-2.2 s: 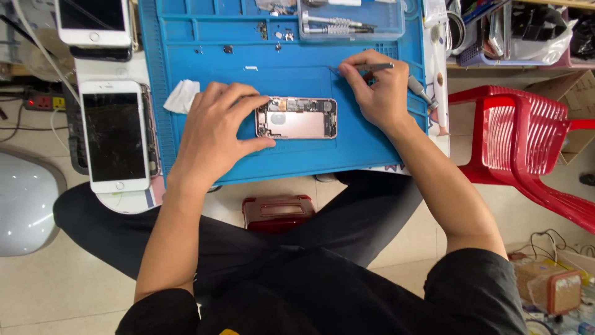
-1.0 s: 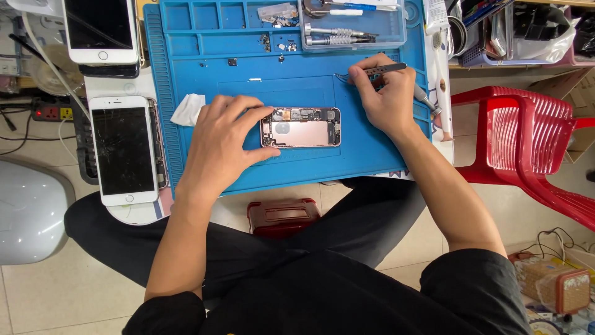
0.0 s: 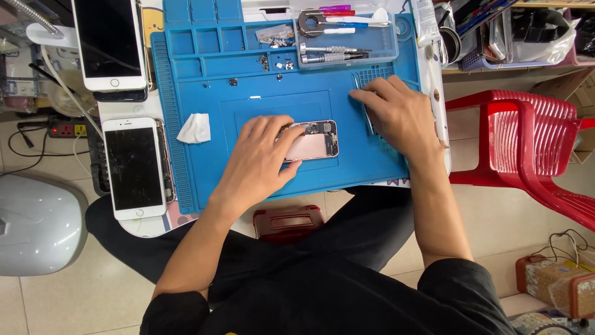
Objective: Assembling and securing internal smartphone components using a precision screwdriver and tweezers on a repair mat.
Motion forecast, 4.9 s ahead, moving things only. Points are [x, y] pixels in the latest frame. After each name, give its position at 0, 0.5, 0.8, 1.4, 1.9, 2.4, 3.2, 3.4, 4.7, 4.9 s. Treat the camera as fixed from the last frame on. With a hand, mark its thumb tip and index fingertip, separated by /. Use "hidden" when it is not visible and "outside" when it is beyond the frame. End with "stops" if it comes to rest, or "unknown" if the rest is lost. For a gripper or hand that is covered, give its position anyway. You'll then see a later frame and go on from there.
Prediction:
open rose-gold phone housing: [305, 142] [303, 140] [292, 118] [277, 111] [270, 109] [277, 106] stops
silver precision screwdriver: [416, 108] [415, 104] [414, 105] [358, 125] [295, 130] [289, 129] stops
left hand: [297, 161]/[302, 131] [297, 144]/[295, 121] [276, 123]/[279, 115] [267, 123]/[262, 112] [259, 139]/[251, 112] [263, 139]/[263, 112] stops
right hand: [366, 96]/[355, 96] [406, 100]/[415, 97] [409, 99]/[413, 99] [333, 132]/[354, 123] [292, 129]/[290, 131] [285, 125]/[288, 123] [278, 132]/[283, 128] [279, 129]/[284, 125] stops

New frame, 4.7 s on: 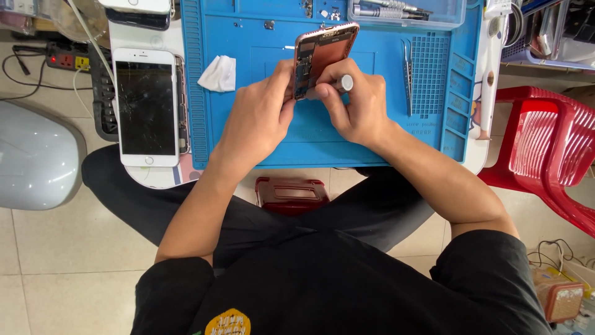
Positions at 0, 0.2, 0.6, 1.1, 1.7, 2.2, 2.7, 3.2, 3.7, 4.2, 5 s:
silver precision screwdriver: [335, 87] [335, 86] [336, 86] [336, 86] [336, 87] [336, 88] [336, 88] [334, 87] [333, 88] [328, 95] [314, 89]
right hand: [323, 86]/[326, 84] [323, 84]/[325, 84] [320, 83]/[322, 84] [322, 85]/[323, 86] [321, 85]/[323, 84] [322, 86]/[324, 85] [319, 88]/[321, 85] [320, 85]/[322, 84] [320, 85]/[322, 85] [307, 90]/[315, 88] [311, 89]/[311, 81]

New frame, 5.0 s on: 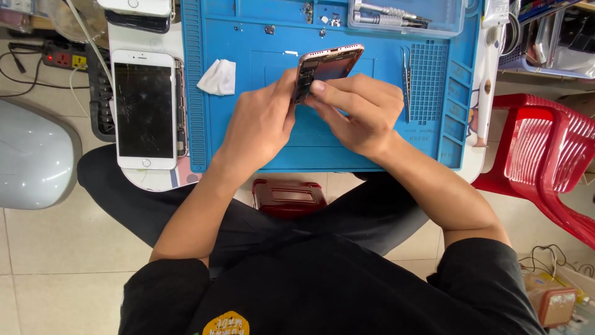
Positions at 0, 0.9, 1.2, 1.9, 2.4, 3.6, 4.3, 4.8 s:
silver precision screwdriver: [313, 95] [309, 94] [313, 90] [313, 88] [314, 86] [322, 86] stops
left hand: [291, 97]/[308, 77] [289, 101]/[300, 57] [292, 99]/[302, 56] [288, 95]/[305, 57] [291, 99]/[303, 59] stops
right hand: [311, 94]/[311, 87] [316, 90]/[312, 87] [321, 83]/[321, 76] [315, 86]/[313, 75] [321, 79]/[321, 75] [323, 79]/[327, 70] stops

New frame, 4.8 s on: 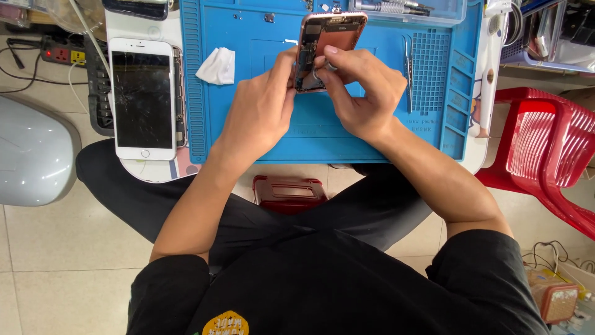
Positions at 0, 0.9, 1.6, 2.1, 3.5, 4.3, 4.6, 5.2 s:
silver precision screwdriver: [324, 70] [444, 50] [424, 24] [412, 41] [403, 46] hidden hidden hidden
right hand: [324, 64]/[329, 54] [464, 36]/[487, 28] [438, 13]/[456, 3] [401, 35]/[416, 40] [398, 43]/[396, 34] [401, 36]/[388, 38] [410, 39]/[387, 39] [406, 44]/[386, 37]

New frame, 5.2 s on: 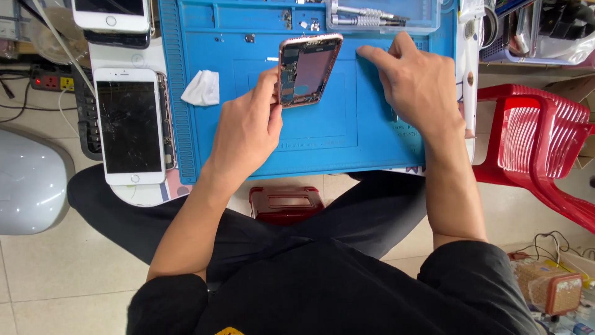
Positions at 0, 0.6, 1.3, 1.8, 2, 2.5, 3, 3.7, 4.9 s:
open rose-gold phone housing: [307, 72] [307, 71] [305, 71] [307, 70] [307, 71] [304, 70] [319, 84] [337, 112] [318, 112]
curved metal tweezers: [391, 83] [391, 83] [391, 83] [391, 83] [391, 83] [391, 83] [404, 77] [410, 73] [329, 110]
silver precision screwdriver: hidden [421, 45] [445, 71] [446, 72] [448, 71] [454, 82] [462, 79] stops
left hand: [279, 106]/[282, 73] [279, 106]/[283, 77] [279, 105]/[281, 76] [279, 105]/[282, 71] [278, 106]/[283, 76] [278, 107]/[282, 80] [281, 101]/[298, 79] [285, 99]/[312, 82] [296, 106]/[298, 70]
right hand: [384, 55]/[365, 49] [417, 45]/[414, 41] [440, 62]/[448, 57] [462, 48]/[475, 48] [438, 59]/[450, 60] [454, 70]/[455, 68] [407, 83]/[410, 85] [381, 102]/[393, 90] [337, 115]/[333, 107]

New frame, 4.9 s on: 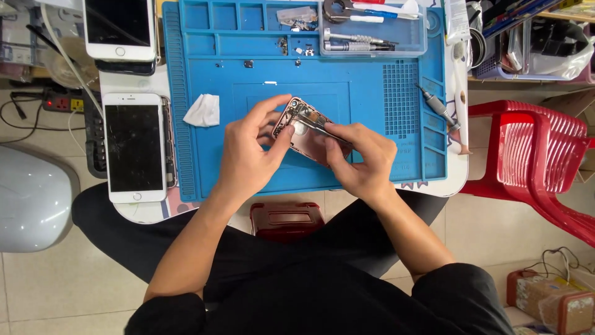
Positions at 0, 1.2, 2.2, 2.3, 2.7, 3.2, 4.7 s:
open rose-gold phone housing: [311, 133] [309, 131] [303, 149] [305, 148] [305, 148] [306, 148] [313, 139]
curved metal tweezers: [322, 130] [316, 133] [384, 80] [383, 79] [387, 86] [361, 110] [400, 116]
left hand: [290, 127]/[291, 94] [295, 133]/[290, 94] [281, 123]/[293, 103] [283, 122]/[294, 104] [286, 122]/[292, 108] [289, 120]/[287, 120] [299, 131]/[301, 113]
right hand: [329, 136]/[325, 128] [322, 134]/[316, 129] [384, 80]/[380, 72] [385, 78]/[380, 70] [387, 85]/[385, 76] [361, 109]/[357, 111] [326, 122]/[315, 114]

